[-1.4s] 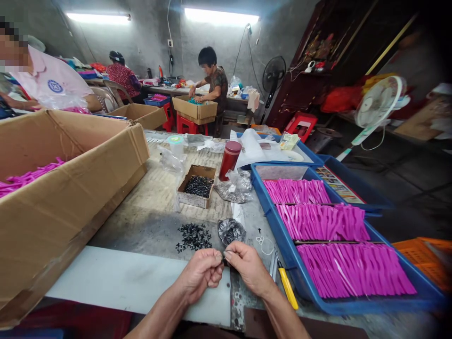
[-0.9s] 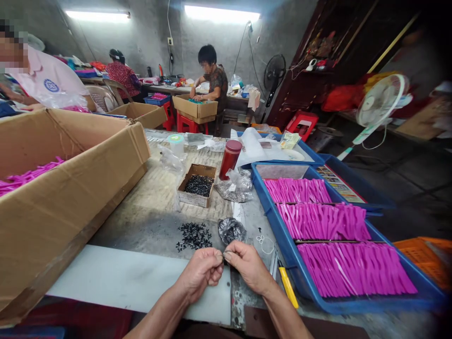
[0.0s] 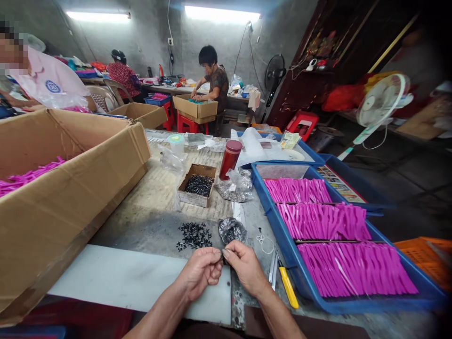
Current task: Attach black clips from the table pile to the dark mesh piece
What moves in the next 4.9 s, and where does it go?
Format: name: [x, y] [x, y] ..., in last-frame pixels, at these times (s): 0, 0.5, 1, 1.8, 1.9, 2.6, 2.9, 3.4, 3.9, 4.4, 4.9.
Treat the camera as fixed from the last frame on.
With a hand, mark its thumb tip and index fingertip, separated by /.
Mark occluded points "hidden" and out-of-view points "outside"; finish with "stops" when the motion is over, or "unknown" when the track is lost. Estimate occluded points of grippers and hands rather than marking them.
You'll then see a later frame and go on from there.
small black clip: [222, 253] [222, 251] [195, 181] hidden hidden hidden hidden hidden hidden hidden hidden
small black clip: hidden hidden hidden hidden hidden [211, 244] [214, 248] [217, 252] [218, 253] [220, 252] [227, 252]
left hand: [223, 255]/[218, 262] [221, 254]/[215, 258] [195, 182]/[197, 185] [204, 234]/[205, 240] [203, 235]/[205, 240] [209, 247]/[209, 248] [213, 253]/[217, 251] [216, 257]/[220, 255] [218, 258]/[218, 260] [219, 257]/[219, 260] [229, 255]/[227, 258]
right hand: [225, 250]/[227, 259] [227, 245]/[227, 253] [236, 244]/[234, 250] [240, 246]/[237, 251] [241, 245]/[239, 251] [233, 235]/[230, 238] [234, 235]/[231, 237] [235, 237]/[228, 235] [233, 234]/[230, 238] [234, 233]/[232, 239] [234, 244]/[234, 253]

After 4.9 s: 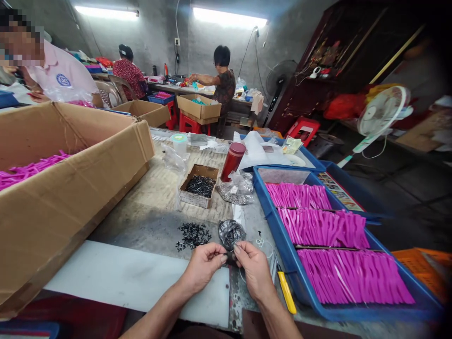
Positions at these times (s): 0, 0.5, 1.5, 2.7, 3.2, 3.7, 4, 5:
small black clip: [227, 254] [230, 255] [230, 256] [229, 256] [227, 255] [204, 207] [200, 180] hidden
left hand: [229, 257]/[227, 260] [231, 260]/[229, 262] [226, 259]/[229, 267] [226, 258]/[228, 267] [224, 258]/[228, 266] [204, 211]/[205, 214] [200, 184]/[203, 181] [203, 234]/[205, 239]
right hand: [235, 246]/[234, 255] [234, 250]/[234, 260] [233, 252]/[233, 260] [231, 255]/[230, 262] [229, 254]/[228, 262] [244, 247]/[240, 247] [238, 240]/[232, 239] [234, 238]/[231, 240]

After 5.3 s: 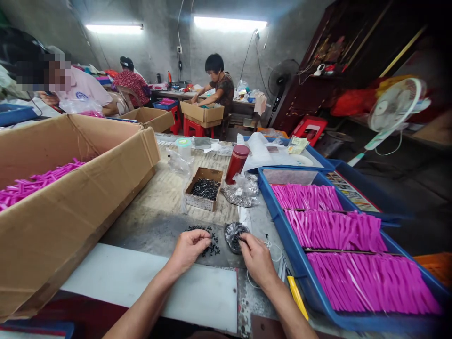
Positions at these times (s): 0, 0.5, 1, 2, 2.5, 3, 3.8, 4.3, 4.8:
small black clip: [211, 239] [227, 262] [230, 262] stops
thin dark metal piece: [239, 238] [239, 246] [234, 256] [235, 262] stops
left hand: [210, 241]/[211, 242] [230, 267]/[233, 263] [228, 267]/[230, 266] [230, 266]/[231, 259] [230, 268]/[231, 258] [230, 268]/[232, 259] [231, 269]/[232, 257] [228, 270]/[233, 259] [227, 269]/[234, 258]
right hand: [242, 241]/[237, 240] [244, 250]/[235, 244] [237, 262]/[231, 257] [236, 266]/[229, 262] [236, 265]/[232, 262] [237, 262]/[238, 262] [237, 261]/[237, 268] [238, 261]/[237, 266] [235, 264]/[234, 268]

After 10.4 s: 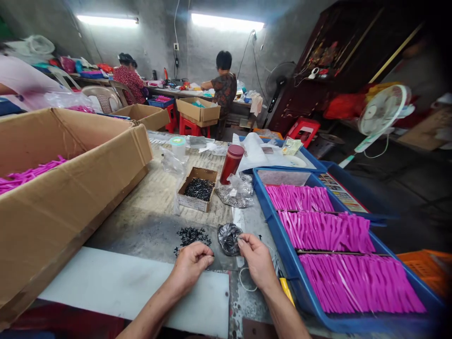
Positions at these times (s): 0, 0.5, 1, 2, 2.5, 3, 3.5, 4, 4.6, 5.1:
small black clip: [213, 255] [221, 257] [225, 258] [226, 259] [225, 260] [225, 261] [224, 261] [225, 262] [222, 259] [200, 186]
thin dark metal piece: [238, 239] [237, 246] [230, 257] [231, 259] [231, 260] [230, 260] [230, 259] [230, 257] [230, 253] [238, 256]
left hand: [211, 258]/[212, 263] [221, 259]/[222, 263] [225, 258]/[223, 262] [226, 261]/[224, 265] [225, 261]/[223, 266] [225, 264]/[224, 269] [225, 264]/[224, 270] [225, 266]/[224, 273] [222, 259]/[221, 264] [200, 189]/[203, 188]
right hand: [238, 239]/[236, 242] [236, 247]/[236, 252] [229, 263]/[227, 257] [227, 265]/[228, 261] [226, 266]/[228, 262] [226, 268]/[229, 261] [227, 267]/[231, 260] [226, 265]/[231, 258] [229, 260]/[230, 253] [236, 261]/[234, 257]

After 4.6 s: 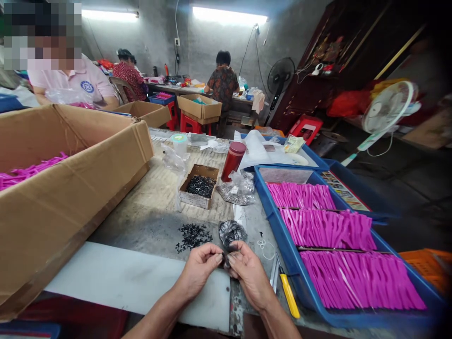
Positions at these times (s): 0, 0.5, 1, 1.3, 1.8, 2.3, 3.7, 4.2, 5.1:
small black clip: [224, 254] [202, 183] hidden hidden hidden hidden hidden hidden hidden
small black clip: hidden hidden hidden hidden hidden hidden [214, 249] [216, 248] [227, 253]
thin dark metal piece: [232, 249] [239, 251] [242, 255] [243, 255] hidden hidden hidden hidden hidden
left hand: [224, 255]/[223, 260] [201, 186]/[205, 185] [208, 249]/[209, 254] [210, 252]/[209, 256] [211, 253]/[211, 254] [210, 251]/[211, 256] [215, 250]/[215, 250] [221, 249]/[216, 252] [227, 254]/[228, 256]
right hand: [231, 255]/[231, 249] [238, 256]/[236, 253] [239, 257]/[238, 255] [240, 257]/[239, 256] [237, 240]/[232, 240] [232, 241]/[230, 242] [236, 240]/[229, 236] [237, 244]/[232, 243] [228, 259]/[231, 255]

